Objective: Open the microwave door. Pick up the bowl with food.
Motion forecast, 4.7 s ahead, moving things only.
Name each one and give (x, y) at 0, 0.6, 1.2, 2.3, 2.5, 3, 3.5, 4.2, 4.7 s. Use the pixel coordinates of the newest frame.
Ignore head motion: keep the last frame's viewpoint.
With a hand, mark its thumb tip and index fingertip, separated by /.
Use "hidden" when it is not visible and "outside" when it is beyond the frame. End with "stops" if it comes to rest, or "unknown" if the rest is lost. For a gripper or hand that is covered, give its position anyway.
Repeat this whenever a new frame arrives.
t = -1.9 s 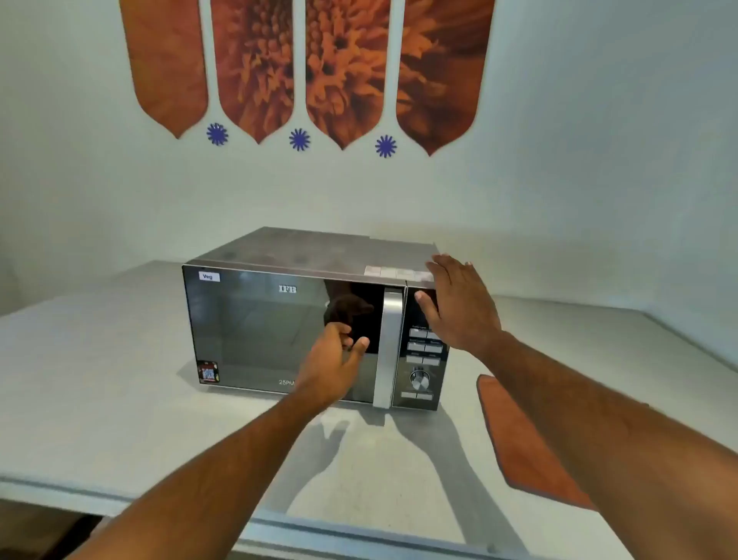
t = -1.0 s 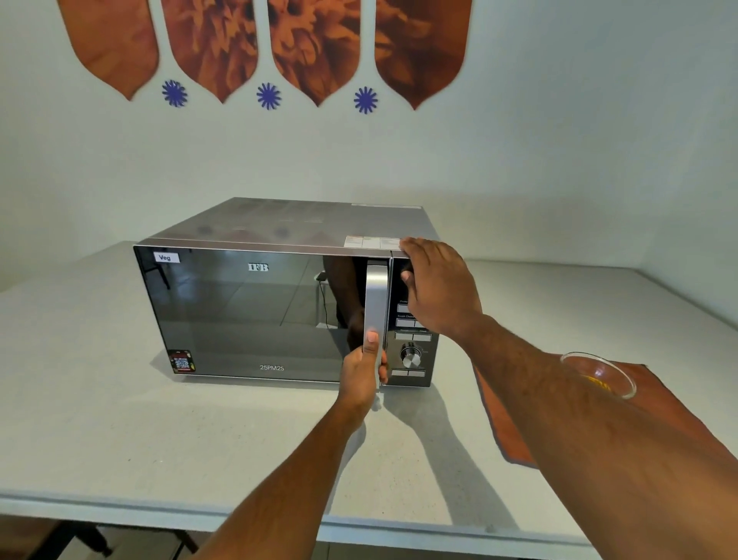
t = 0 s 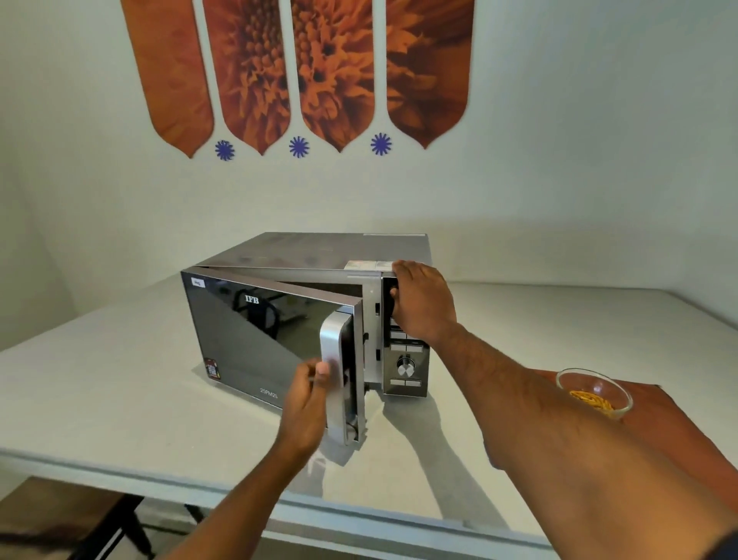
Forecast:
microwave door with silver handle: (268, 350) (247, 367) (172, 403) (97, 398) (98, 393) (109, 390) stops
left hand: (325, 366)/(337, 368) (329, 325)/(305, 300) (127, 375)/(133, 343) (83, 387)/outside (85, 383)/outside (184, 353)/(101, 310) (407, 325)/(359, 277) (578, 364)/(548, 339) (564, 369)/(570, 364)
right hand: (395, 297)/(398, 265) (396, 305)/(400, 267) (395, 305)/(402, 267) (390, 311)/(400, 271) (392, 309)/(400, 269) (399, 317)/(403, 270) (479, 332)/(495, 290) (600, 365)/(616, 346) (609, 365)/(596, 364)

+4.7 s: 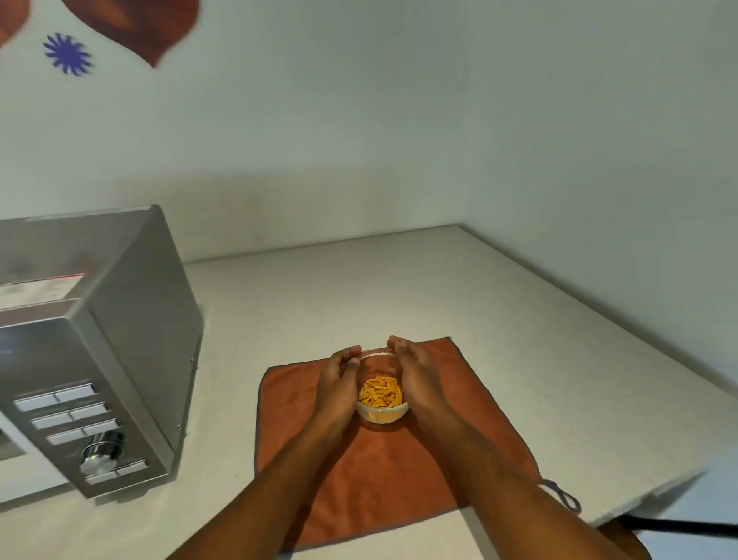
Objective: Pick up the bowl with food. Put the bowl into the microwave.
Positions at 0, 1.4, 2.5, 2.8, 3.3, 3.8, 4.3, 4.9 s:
glass bowl with orange food: (381, 388) (353, 445) outside outside outside outside outside outside
left hand: (353, 360)/(361, 350) (308, 402)/(336, 396) outside outside outside outside outside outside
right hand: (397, 342)/(387, 340) (370, 393)/(349, 389) outside outside outside outside outside outside

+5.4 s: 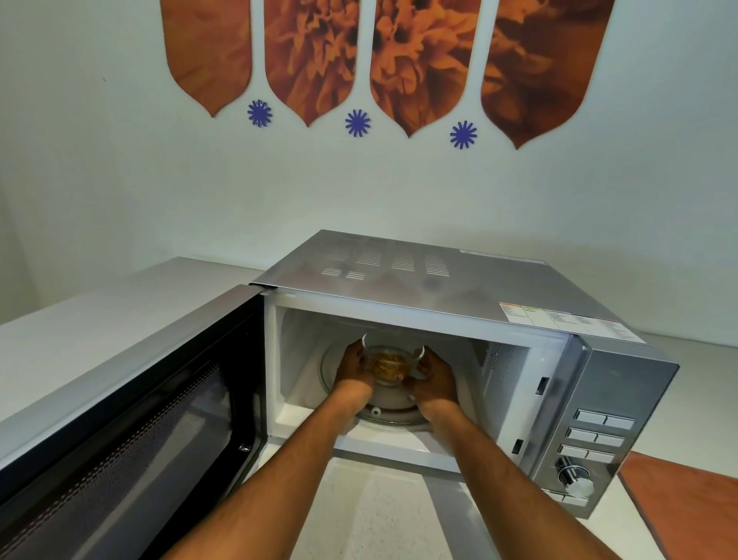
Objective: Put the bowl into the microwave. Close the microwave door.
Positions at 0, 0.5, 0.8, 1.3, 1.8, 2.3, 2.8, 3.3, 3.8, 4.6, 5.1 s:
microwave door with silver handle: (141, 450) (141, 450) (141, 450) (141, 450) (141, 450) (141, 450) (67, 511) (92, 519) (202, 542) (357, 456) (360, 419)
left hand: (367, 352)/(371, 341) (368, 351)/(378, 342) (361, 351)/(364, 345) (352, 402)/(350, 363) (393, 487)/(354, 426) outside/(132, 492) outside outside outside (659, 501)/(587, 442) (595, 414)/(611, 448)
right hand: (401, 371)/(407, 355) (399, 377)/(408, 358) (399, 377)/(425, 346) (410, 410)/(419, 373) (461, 473)/(469, 405) (614, 414)/(608, 346) (629, 401)/(626, 338) (631, 401)/(628, 345) (640, 402)/(633, 345) (630, 416)/(635, 337) (629, 415)/(638, 334)

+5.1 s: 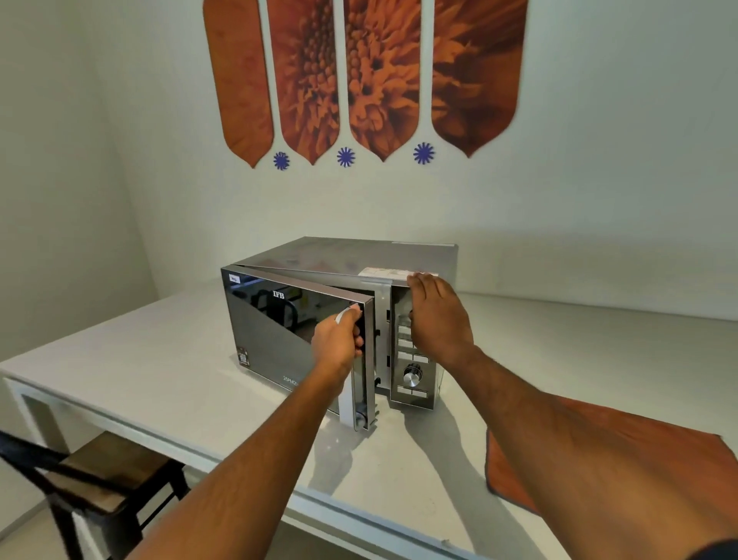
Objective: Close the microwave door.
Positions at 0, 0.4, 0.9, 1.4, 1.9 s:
microwave door with silver handle: (291, 339) (297, 334) (301, 330) stops
left hand: (354, 308)/(362, 325) (366, 302)/(371, 325) (373, 294)/(379, 317) (378, 291)/(385, 312) (379, 287)/(389, 310)

